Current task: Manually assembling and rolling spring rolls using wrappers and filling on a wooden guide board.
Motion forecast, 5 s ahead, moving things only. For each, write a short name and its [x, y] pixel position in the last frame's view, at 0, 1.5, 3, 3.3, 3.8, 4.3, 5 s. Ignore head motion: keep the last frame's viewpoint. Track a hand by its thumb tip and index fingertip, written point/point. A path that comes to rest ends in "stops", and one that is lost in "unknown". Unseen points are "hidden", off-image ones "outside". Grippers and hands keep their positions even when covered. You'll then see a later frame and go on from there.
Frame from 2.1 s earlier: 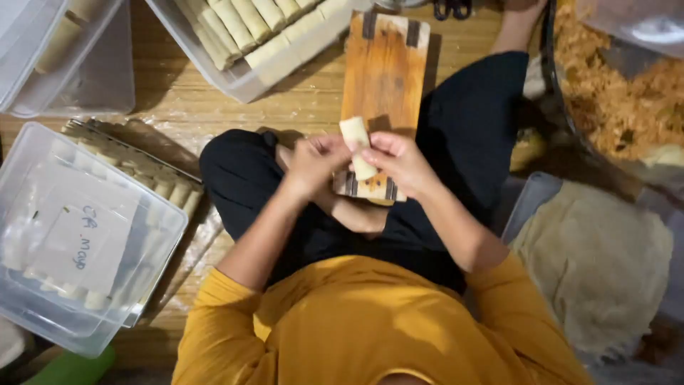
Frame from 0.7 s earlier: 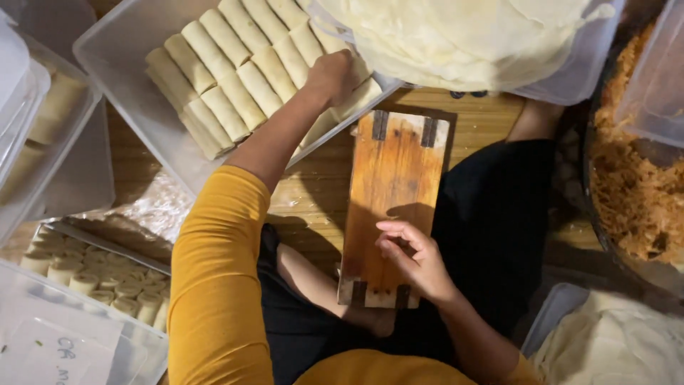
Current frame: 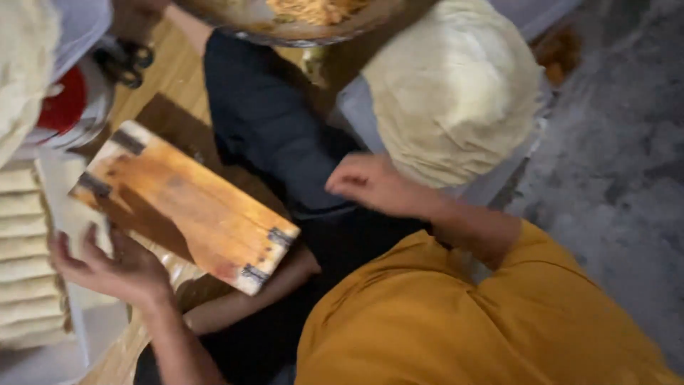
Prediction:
left hand: [114, 229]/[94, 228] [157, 244]/[145, 239] [157, 250]/[146, 240] [155, 250]/[147, 241] [158, 250]/[149, 242] [161, 254]/[152, 243] [157, 259]/[147, 246]
right hand: [338, 190]/[335, 188] [499, 74]/[498, 63] [450, 57]/[483, 67] [465, 50]/[477, 66] [497, 57]/[496, 53] [473, 22]/[494, 53] [463, 45]/[481, 61]

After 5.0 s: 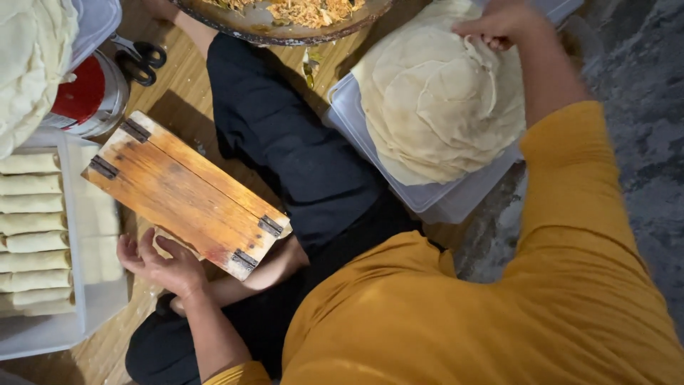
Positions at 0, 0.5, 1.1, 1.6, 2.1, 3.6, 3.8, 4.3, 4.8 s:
thin spring roll wrapper: [486, 59] [506, 50] [538, 87] [594, 102] [219, 172] [167, 251] [153, 265] [132, 209] [159, 205]
left hand: [162, 244]/[151, 231] [158, 249]/[145, 237] [160, 250]/[150, 239] [212, 206]/[210, 193] [185, 192]/[231, 173] [151, 280]/[155, 276] [133, 288]/[121, 296] [102, 238]/[101, 231] [179, 244]/[165, 232]
right hand: [455, 30]/[474, 45] [527, 43]/[525, 42] [591, 76]/[584, 78] [670, 64]/[664, 83] [242, 189]/[244, 179] [207, 229]/[172, 215] [176, 233]/[149, 231] [157, 177]/[136, 178] [209, 188]/[186, 197]

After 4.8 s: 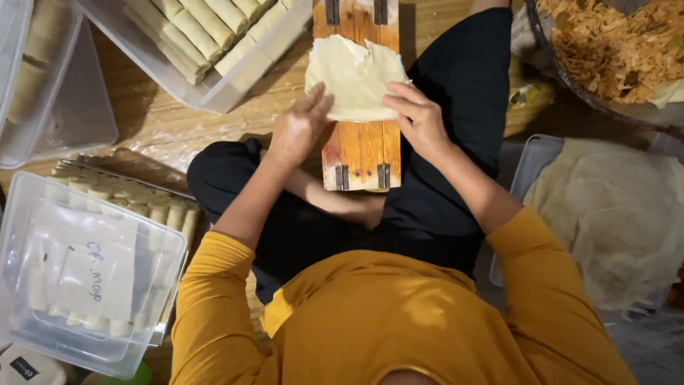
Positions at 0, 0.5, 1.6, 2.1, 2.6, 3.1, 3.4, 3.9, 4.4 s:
thin spring roll wrapper: [356, 78] [357, 93] [360, 110] [356, 94] [364, 98] [360, 92] stops
pinch of shredded orange filling: hidden hidden hidden hidden hidden hidden hidden outside [362, 108]
left hand: [324, 116]/[330, 98] [339, 144]/[330, 109] [350, 58]/[340, 54] [309, 75]/[307, 77] [327, 131]/[307, 107] [321, 110]/[315, 97] [323, 111]/[319, 100] [317, 106]/[315, 99] [319, 113]/[320, 110]
right hand: [396, 111]/[380, 98] [389, 141]/[380, 114] [378, 56]/[378, 60] [392, 97]/[389, 96] [377, 150]/[376, 147] outside outside outside [361, 121]/[359, 101]

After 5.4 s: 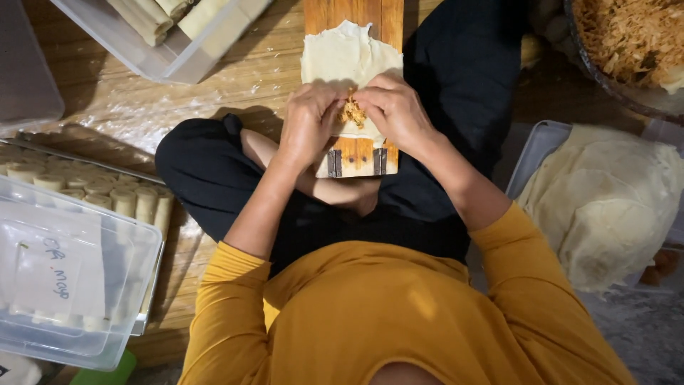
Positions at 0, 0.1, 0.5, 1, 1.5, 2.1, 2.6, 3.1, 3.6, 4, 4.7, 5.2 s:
pinch of shredded orange filling: [353, 109] [354, 108] [366, 105] [362, 103] [362, 103] [362, 103] [352, 103] [353, 107] [360, 104] [352, 101] [357, 99] hidden
left hand: [345, 100]/[351, 100] [337, 100]/[347, 101] [352, 111]/[357, 92] [347, 100]/[340, 87] [347, 97]/[338, 90] [318, 94]/[322, 88] [350, 118]/[350, 79] [358, 116]/[360, 100] [357, 124]/[357, 98] [344, 116]/[339, 126] [349, 130]/[345, 107] [330, 91]/[324, 89]
right hand: [361, 101]/[354, 102] [372, 98]/[363, 100] [469, 53]/[462, 53] outside outside [382, 110]/[377, 99] [369, 113]/[365, 108] [372, 109]/[371, 106] [380, 111]/[380, 101] [375, 107]/[370, 103] [367, 116]/[367, 116] [375, 93]/[375, 85]

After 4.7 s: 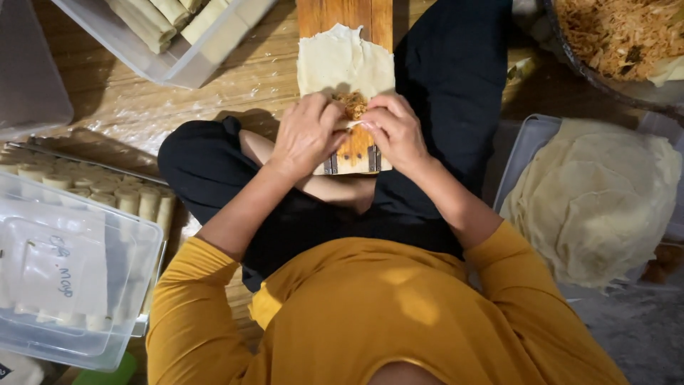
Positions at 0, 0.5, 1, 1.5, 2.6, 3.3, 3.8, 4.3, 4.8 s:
thin spring roll wrapper: [346, 75] [347, 72] [340, 67] [342, 68] [331, 73] [321, 71] [324, 76] [318, 73] [327, 75]
left hand: [344, 135]/[339, 112] [324, 97]/[319, 95] [348, 127]/[357, 91] [366, 134]/[365, 94] [364, 134]/[352, 96] [300, 108]/[296, 110] [328, 123]/[321, 96] [333, 122]/[328, 100] [340, 118]/[322, 89]
right hand: [361, 121]/[361, 121] [369, 99]/[369, 91] [372, 93]/[368, 83] [394, 98]/[413, 74] [388, 152]/[388, 120] [311, 108]/[316, 110] [324, 73]/[325, 42] [321, 72]/[316, 43] [337, 59]/[342, 44]

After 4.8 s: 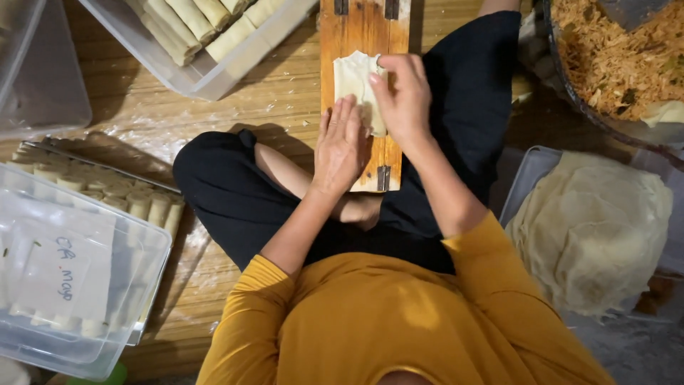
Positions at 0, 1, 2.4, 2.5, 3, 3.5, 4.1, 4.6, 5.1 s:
thin spring roll wrapper: [360, 90] [373, 91] [375, 72] [374, 59] [377, 48] [371, 83] [370, 98] [360, 65] outside
left hand: [368, 131]/[355, 102] [359, 124]/[362, 117] [359, 81]/[371, 52] [357, 60]/[359, 44] [365, 63]/[372, 35] [372, 84]/[353, 25] [367, 103]/[374, 76] [351, 69]/[340, 56] [337, 46]/[340, 34]
right hand: [374, 76]/[381, 63] [387, 125]/[390, 125] [392, 87]/[387, 65] [392, 65]/[390, 56] [381, 64]/[384, 37] [368, 89]/[399, 61] [363, 119]/[367, 85] [363, 76]/[360, 60] outside

